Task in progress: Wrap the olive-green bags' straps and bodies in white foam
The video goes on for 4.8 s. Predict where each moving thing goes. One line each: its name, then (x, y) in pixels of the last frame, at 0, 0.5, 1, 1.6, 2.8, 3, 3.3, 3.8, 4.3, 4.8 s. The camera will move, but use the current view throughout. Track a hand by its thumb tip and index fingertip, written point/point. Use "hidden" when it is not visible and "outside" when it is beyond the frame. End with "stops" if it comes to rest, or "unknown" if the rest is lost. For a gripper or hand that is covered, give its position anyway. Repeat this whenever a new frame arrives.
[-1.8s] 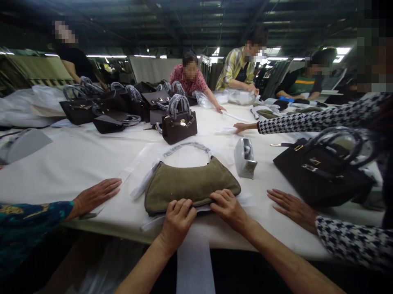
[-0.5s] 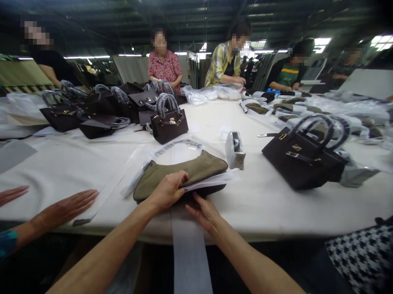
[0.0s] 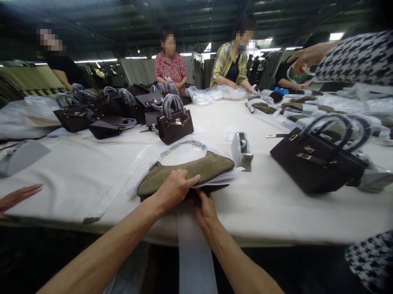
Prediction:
olive-green shoulder bag: (185, 174) (185, 174) (184, 179) (184, 180) (182, 184) (182, 182) (181, 180) (183, 181) (183, 184) (181, 182)
wide white foam strip: (195, 249) (195, 249) (195, 249) (195, 249) (186, 253) (189, 246) (189, 246) (189, 246) (176, 244) (184, 179)
left hand: (189, 182)/(201, 176) (187, 186)/(200, 182) (189, 195)/(198, 189) (183, 202)/(194, 194) (183, 208)/(192, 200) (184, 207)/(191, 200) (183, 203)/(190, 197) (178, 205)/(189, 198) (177, 207)/(186, 199) (176, 202)/(175, 201)
right hand: (196, 187)/(200, 181) (195, 187)/(199, 182) (193, 193)/(195, 191) (198, 199)/(198, 201) (202, 247)/(188, 242) (194, 209)/(181, 201) (186, 186)/(179, 177) (195, 192)/(182, 182) (187, 234)/(180, 235) (183, 164)/(186, 172)

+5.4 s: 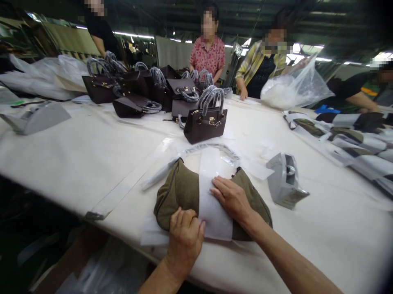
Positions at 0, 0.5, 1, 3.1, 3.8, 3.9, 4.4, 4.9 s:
olive-green shoulder bag: (212, 205) (213, 202) (212, 192) (212, 197) (214, 207) stops
wide white foam strip: (216, 200) (218, 208) (220, 191) (216, 192) (216, 206) stops
left hand: (202, 222)/(201, 227) (216, 196)/(217, 200) (215, 184)/(214, 187) (215, 182)/(216, 185) (206, 185)/(208, 188) (207, 187)/(207, 188) (203, 183)/(205, 187) (202, 180)/(202, 179)
right hand: (214, 190)/(210, 182) (213, 182)/(213, 188) (219, 155)/(216, 158) (220, 141)/(212, 143) (225, 186)/(210, 182) (224, 194)/(210, 188) (223, 217)/(207, 207) (225, 239)/(208, 228)

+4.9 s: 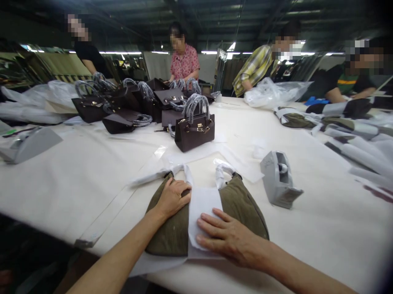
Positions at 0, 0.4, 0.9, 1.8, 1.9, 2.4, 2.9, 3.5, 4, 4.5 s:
olive-green shoulder bag: (206, 219) (206, 221) (205, 218) (201, 209) (202, 209) (201, 211) (203, 215) stops
wide white foam strip: (205, 217) (209, 222) (213, 220) (210, 212) (210, 213) (212, 215) (210, 215) stops
piece of clear tape: hidden hidden hidden hidden (291, 178) (301, 198) (287, 226) (222, 236) (224, 251) hidden
left hand: (191, 192)/(192, 190) (213, 222)/(216, 200) (215, 234)/(216, 199) (216, 230)/(223, 207) (216, 230)/(223, 207) (218, 232)/(225, 209) (217, 234)/(221, 208) (213, 235)/(222, 218) (216, 237)/(223, 221) (216, 236)/(223, 221)
right hand: (216, 255)/(198, 245) (224, 292)/(204, 257) (232, 257)/(224, 211) (297, 173)/(294, 177) (297, 174)/(296, 178) (303, 198)/(310, 204) (285, 221)/(287, 226) (224, 233)/(227, 239) (227, 248)/(230, 251) (231, 269)/(229, 249)

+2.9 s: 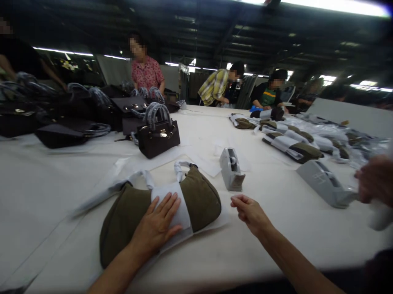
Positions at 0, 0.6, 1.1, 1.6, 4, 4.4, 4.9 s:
olive-green shoulder bag: (165, 212) (161, 215) (161, 216) (163, 214) (157, 218) (164, 215) (162, 214)
piece of clear tape: (231, 202) (181, 225) (185, 238) hidden hidden hidden hidden
piece of clear tape: hidden hidden hidden hidden (237, 196) (159, 246) (155, 248)
left hand: (179, 226)/(181, 202) (176, 228)/(182, 210) (178, 229)/(183, 213) (178, 228)/(184, 213) (148, 256)/(163, 245) (151, 257)/(160, 248) (151, 259)/(158, 249)
right hand: (228, 198)/(231, 202) (182, 221)/(186, 227) (187, 235)/(191, 237) (190, 249)/(188, 234) (237, 189)/(240, 195) (159, 240)/(164, 244) (153, 239)/(162, 252)

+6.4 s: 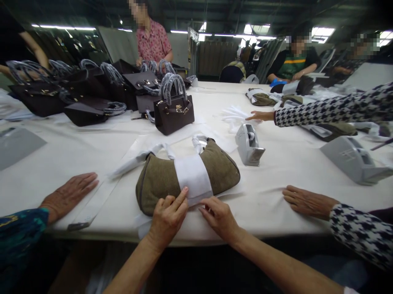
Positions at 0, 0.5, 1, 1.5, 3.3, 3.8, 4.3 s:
olive-green shoulder bag: (189, 177) (189, 176) (190, 175) (191, 177) (193, 171) (195, 194) (195, 195)
wide white foam strip: (193, 177) (193, 176) (193, 176) (195, 178) (192, 172) (194, 185) (193, 185)
left hand: (186, 207)/(188, 203) (187, 206)/(187, 203) (186, 206)/(188, 204) (190, 206)/(190, 202) (146, 166)/(145, 160) (139, 205)/(142, 195) (129, 176)/(130, 162)
right hand: (202, 207)/(199, 206) (191, 204)/(191, 207) (190, 202)/(194, 213) (193, 210)/(198, 222) (220, 138)/(217, 137) (239, 198)/(234, 203) (213, 162)/(208, 153)

